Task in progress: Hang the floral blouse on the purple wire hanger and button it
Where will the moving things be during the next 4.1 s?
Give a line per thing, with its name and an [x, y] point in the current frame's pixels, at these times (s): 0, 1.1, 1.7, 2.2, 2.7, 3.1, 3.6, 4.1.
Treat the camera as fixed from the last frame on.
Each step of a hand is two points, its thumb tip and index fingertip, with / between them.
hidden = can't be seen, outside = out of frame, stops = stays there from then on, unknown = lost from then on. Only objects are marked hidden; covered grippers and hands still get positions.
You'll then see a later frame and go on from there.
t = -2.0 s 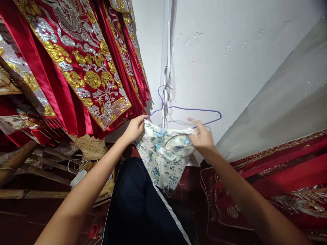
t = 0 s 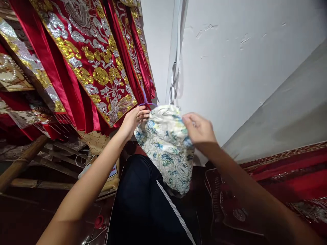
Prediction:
white floral blouse: [168, 144] [172, 145] [180, 147] [167, 143] [169, 142] [170, 143] [174, 146] [176, 147]
purple wire hanger: [148, 105] [171, 110] [177, 116] [174, 115] stops
left hand: [141, 108]/[146, 111] [162, 139]/[160, 136] [164, 134]/[158, 136] [167, 157]/[162, 159] [170, 163]/[170, 163] [170, 160]/[170, 163] [166, 115]/[167, 117] [155, 149]/[154, 153]
right hand: [182, 121]/[179, 125] [213, 116]/[208, 121] [222, 126]/[213, 129] [176, 154]/[171, 162] [169, 159]/[170, 169] [179, 119]/[179, 124] [173, 127]/[173, 134] [175, 160]/[175, 169]

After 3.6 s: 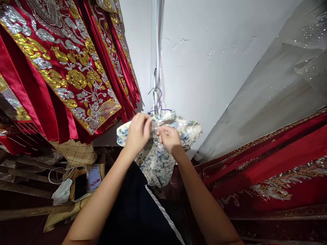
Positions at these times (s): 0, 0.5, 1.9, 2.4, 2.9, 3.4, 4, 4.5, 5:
white floral blouse: [158, 148] [162, 149] [154, 162] [168, 162] [174, 168] [170, 164] [164, 160] [178, 149] [168, 147]
purple wire hanger: [158, 111] [158, 111] [158, 111] [171, 121] [171, 121] [171, 121] [174, 120] [163, 114] [160, 111]
left hand: [149, 119]/[150, 120] [141, 153]/[141, 157] [127, 165]/[127, 165] [130, 134]/[125, 137] [163, 162]/[165, 157] [138, 160]/[131, 164] [143, 123]/[148, 118] [135, 117]/[136, 118] [128, 123]/[128, 125]
right hand: [157, 130]/[157, 137] [161, 162]/[162, 171] [169, 142]/[169, 142] [179, 145]/[183, 147] [176, 148]/[182, 150] [187, 140]/[192, 142] [177, 149]/[172, 143] [202, 129]/[201, 132] unknown

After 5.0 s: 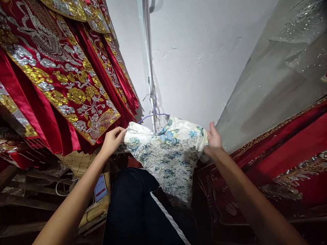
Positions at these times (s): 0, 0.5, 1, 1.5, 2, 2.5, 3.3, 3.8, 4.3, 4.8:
white floral blouse: [168, 151] [170, 155] [153, 177] [161, 147] [163, 151] [160, 151] [160, 153] [169, 150] [165, 155] [153, 173]
purple wire hanger: [155, 117] [153, 117] [134, 154] [152, 113] [152, 121] [152, 121] [152, 121] [152, 121] [165, 125] [156, 124]
left hand: [127, 130]/[127, 132] [146, 120]/[150, 119] [130, 147]/[129, 154] [149, 153]/[152, 143] [162, 173]/[163, 181] [157, 140]/[153, 131] [160, 134]/[156, 119] [154, 148]/[155, 139] [136, 133]/[135, 130] [142, 168]/[140, 163]

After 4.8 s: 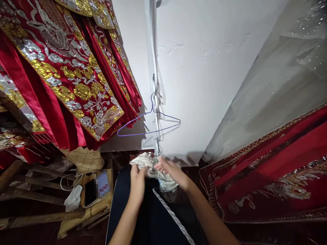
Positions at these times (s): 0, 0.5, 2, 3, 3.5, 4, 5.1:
white floral blouse: [157, 170] hidden [158, 165] [172, 158] [172, 149] [166, 149] [161, 148]
purple wire hanger: [151, 120] [151, 120] [151, 120] [168, 117] [159, 114] [156, 116] [173, 117]
left hand: [146, 165]/[144, 160] [162, 170]/[170, 156] [124, 157]/[127, 157] [144, 130]/[143, 133] [132, 124]/[132, 123] [130, 131]/[130, 131] [131, 136]/[145, 142]

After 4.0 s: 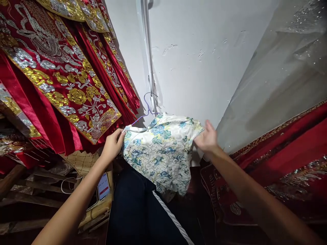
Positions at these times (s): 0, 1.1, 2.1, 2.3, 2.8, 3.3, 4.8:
white floral blouse: [162, 150] [157, 150] [152, 152] [151, 152] [156, 149] [156, 149] [173, 183]
purple wire hanger: [150, 117] [166, 118] [151, 118] stops
left hand: [126, 133]/[127, 133] [126, 138]/[142, 143] [147, 170]/[148, 165] [146, 170]/[145, 166] [161, 177]/[161, 181] [150, 142]/[147, 127] [156, 179]/[153, 188]
right hand: [206, 113]/[188, 115] [188, 134]/[192, 120] [159, 169]/[159, 176] [159, 172]/[161, 181] [158, 160]/[158, 170] [154, 128]/[155, 137] [166, 164]/[169, 164]

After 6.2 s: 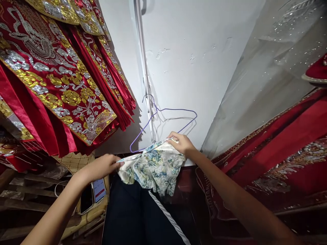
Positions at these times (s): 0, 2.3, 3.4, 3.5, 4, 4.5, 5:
white floral blouse: [155, 167] hidden [158, 145] [160, 148] [153, 148] stops
purple wire hanger: [161, 122] hidden [148, 110] [150, 119] [149, 123] stops
left hand: [123, 162]/[116, 167] [123, 121]/[129, 121] [144, 150]/[146, 141] [151, 158]/[151, 152] [160, 174]/[157, 184] [159, 179]/[149, 162] [158, 182]/[157, 177]

